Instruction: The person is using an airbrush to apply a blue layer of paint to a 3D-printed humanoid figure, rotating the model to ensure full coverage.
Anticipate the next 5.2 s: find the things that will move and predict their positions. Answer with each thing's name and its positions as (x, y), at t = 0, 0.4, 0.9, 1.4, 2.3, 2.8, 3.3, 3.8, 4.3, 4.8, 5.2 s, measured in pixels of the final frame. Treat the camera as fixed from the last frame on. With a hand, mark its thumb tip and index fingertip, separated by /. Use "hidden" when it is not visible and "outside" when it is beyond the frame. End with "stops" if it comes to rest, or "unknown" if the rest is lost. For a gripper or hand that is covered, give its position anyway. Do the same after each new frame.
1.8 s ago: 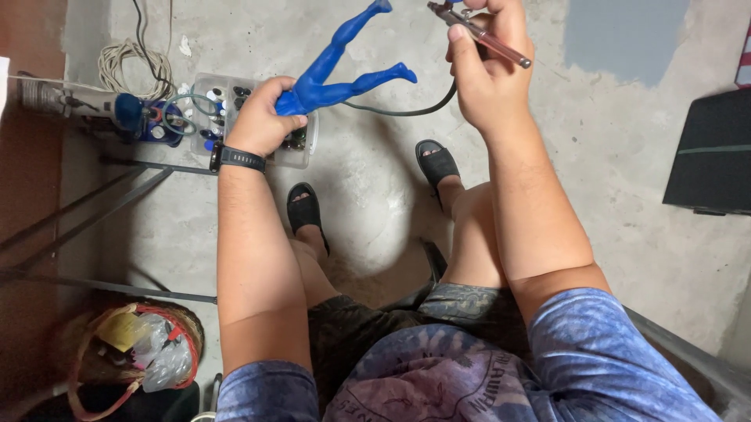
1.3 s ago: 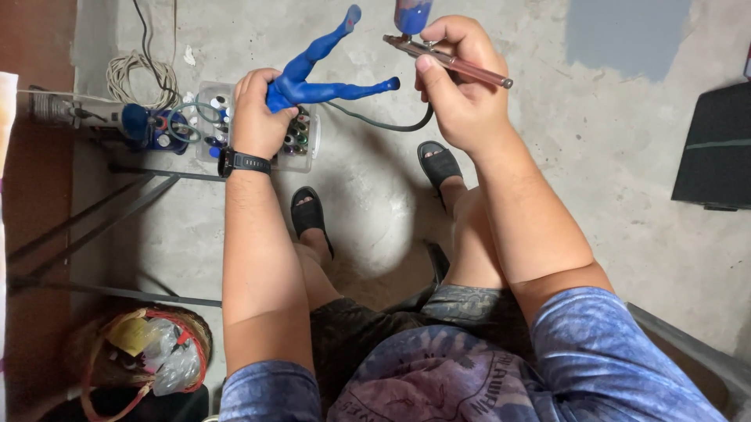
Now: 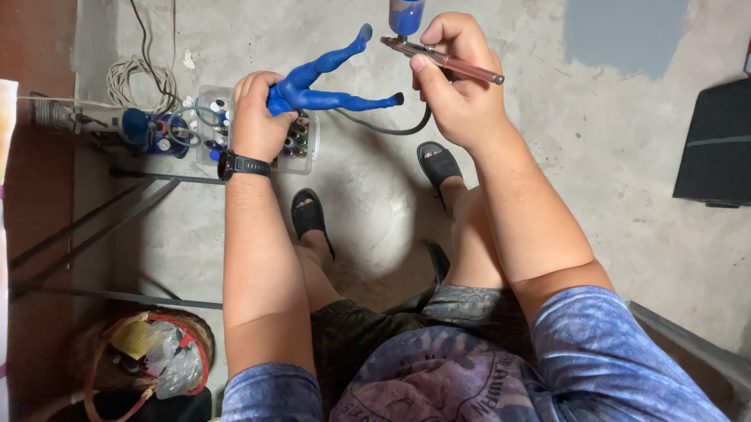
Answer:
blue humanoid figure: (295, 91) (295, 91) (294, 92) (293, 88) (281, 77) (283, 77) (267, 66) stops
left hand: (291, 116)/(284, 83) (292, 116)/(284, 84) (292, 116)/(284, 83) (288, 113)/(281, 79) (262, 109)/(263, 70) (261, 110)/(265, 71) (244, 99)/(238, 62) stops
right hand: (419, 59)/(429, 44) (422, 57)/(431, 45) (426, 51)/(435, 39) (429, 47)/(438, 33) (416, 50)/(426, 42) (408, 57)/(418, 46) (421, 55)/(427, 34) (422, 56)/(433, 43) (424, 49)/(437, 36) (419, 52)/(432, 44) (420, 59)/(429, 48)

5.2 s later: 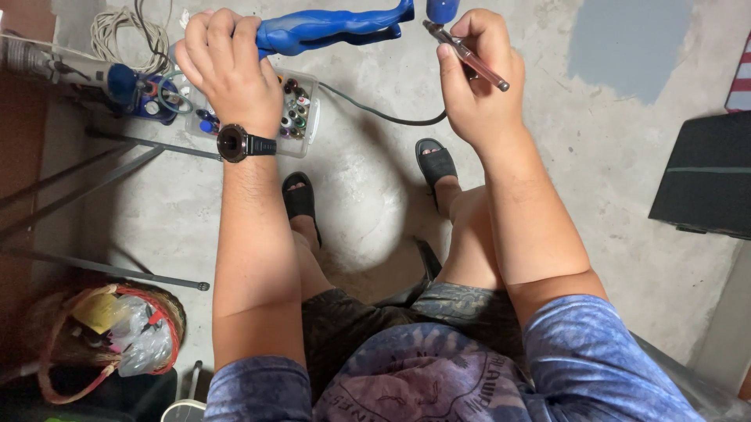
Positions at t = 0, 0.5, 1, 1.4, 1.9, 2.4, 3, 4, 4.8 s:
blue humanoid figure: (283, 35) (283, 35) (284, 35) (284, 36) (302, 37) (338, 79) (341, 81) (330, 71) (347, 77)
airbrush with red handle and blue paint cup: (460, 49) (469, 40) (450, 49) (454, 44) (489, 35) (506, 32) (490, 34) (503, 31) (497, 30)
left hand: (253, 63)/(256, 24) (259, 69)/(255, 27) (257, 72)/(255, 26) (258, 72)/(256, 27) (304, 82)/(311, 67) (319, 100)/(353, 100) (320, 102)/(353, 103) (306, 89)/(350, 98) (321, 94)/(365, 106)
right hand: (448, 51)/(459, 41) (455, 38)/(470, 18) (437, 48)/(449, 40) (440, 42)/(453, 37) (479, 32)/(495, 10) (493, 22)/(501, 10) (476, 25)/(487, 19) (489, 21)/(503, 6) (482, 15)/(492, 8)

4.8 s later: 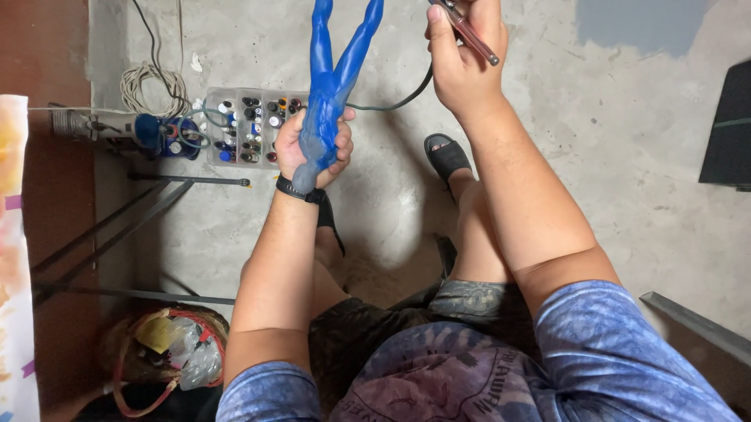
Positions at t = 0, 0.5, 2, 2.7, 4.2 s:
blue humanoid figure: (327, 91) (332, 93) (370, 106) (346, 91) (355, 71)
airbrush with red handle and blue paint cup: (455, 21) (450, 23) (436, 27) (444, 12) (431, 17)
left hand: (305, 112)/(350, 115) (309, 111)/(354, 118) (352, 121)/(383, 131) (335, 112)/(368, 111) (361, 129)/(359, 128)
right hand: (436, 9)/outside (432, 13)/(441, 2) (419, 20)/(429, 13) (435, 9)/outside (424, 17)/(431, 1)

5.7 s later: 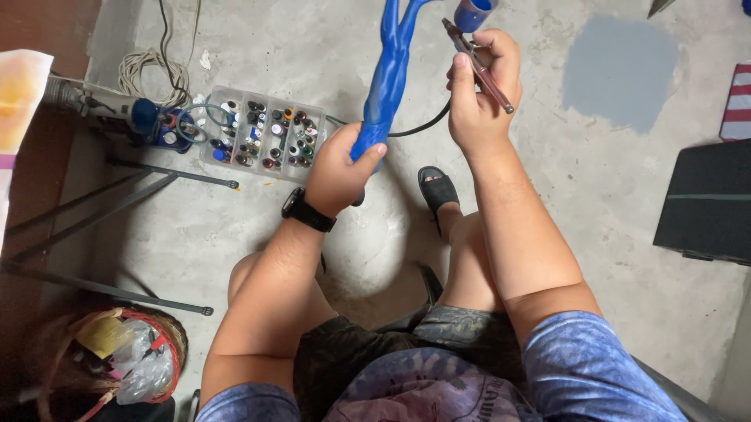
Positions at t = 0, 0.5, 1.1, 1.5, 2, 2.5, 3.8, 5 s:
blue humanoid figure: (386, 88) (378, 79) (365, 99) (364, 100) (363, 100) (363, 101) (341, 84) (337, 80)
airbrush with red handle and blue paint cup: (472, 60) (481, 67) (461, 75) (456, 76) (454, 75) (469, 66) (459, 82) (472, 82)
left hand: (378, 147)/(376, 145) (363, 136)/(351, 106) (357, 134)/(342, 98) (358, 133)/(342, 97) (356, 134)/(340, 96) (354, 132)/(341, 95) (322, 112)/(315, 79) (304, 94)/(313, 76)
right hand: (464, 58)/(478, 39) (474, 64)/(484, 47) (451, 73)/(460, 60) (445, 76)/(457, 66) (443, 75)/(454, 65) (460, 63)/(471, 55) (447, 80)/(456, 63) (463, 79)/(472, 59)

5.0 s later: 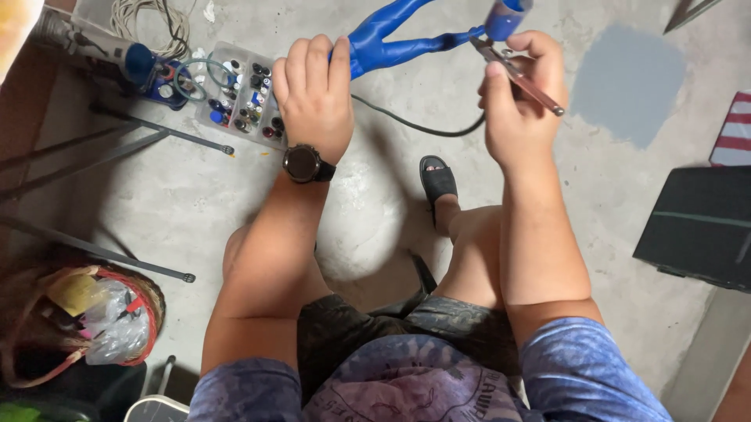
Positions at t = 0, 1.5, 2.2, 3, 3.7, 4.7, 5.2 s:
blue humanoid figure: (366, 49) (349, 35) (349, 40) (351, 46) (352, 53) (361, 52) (344, 54)
airbrush with red handle and blue paint cup: (508, 70) (445, 91) (450, 82) (423, 94) (485, 62) (489, 66) (487, 75)
left hand: (329, 60)/(341, 41) (302, 61)/(322, 29) (332, 82)/(322, 34) (343, 86)/(325, 45) (347, 89)/(332, 54) (351, 79)/(356, 71) (320, 61)/(353, 70)
right hand: (499, 67)/(513, 46) (433, 90)/(446, 82) (437, 79)/(451, 73) (412, 95)/(424, 86) (474, 59)/(486, 42) (479, 63)/(492, 49) (477, 71)/(491, 56)

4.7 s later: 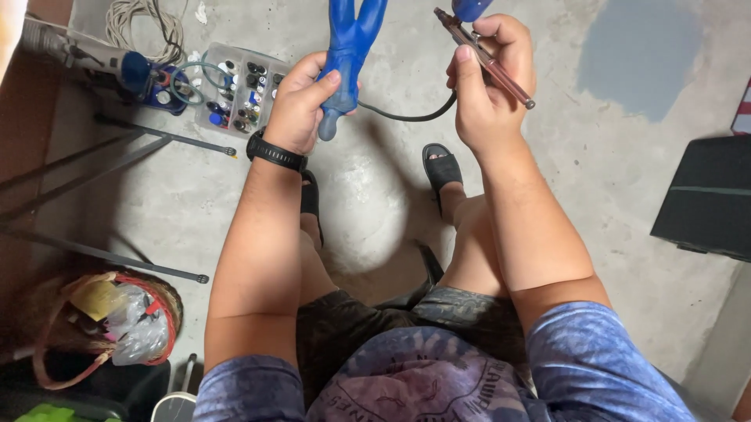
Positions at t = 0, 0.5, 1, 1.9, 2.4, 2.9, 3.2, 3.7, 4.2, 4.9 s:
blue humanoid figure: (347, 45) (330, 48) (336, 45) (352, 50) (359, 56) (360, 57) (364, 62) (373, 69) (362, 59) (348, 49)
airbrush with red handle and blue paint cup: (476, 50) (475, 59) (478, 62) (486, 54) (483, 54) (488, 52) (498, 49) (534, 39) (485, 50) (431, 85)
left hand: (339, 74)/(345, 65) (306, 58)/(341, 64) (304, 61)/(345, 79) (317, 65)/(355, 89) (324, 67)/(360, 92) (325, 70)/(362, 95) (329, 74)/(365, 98) (336, 77)/(370, 105) (327, 70)/(363, 95) (315, 63)/(354, 85)
right hand: (466, 47)/(479, 31) (463, 57)/(478, 40) (467, 58)/(481, 42) (475, 51)/(489, 37) (470, 51)/(489, 42) (474, 49)/(492, 41) (485, 41)/(501, 34) (519, 23)/(531, 18) (474, 46)/(489, 38) (418, 86)/(430, 74)

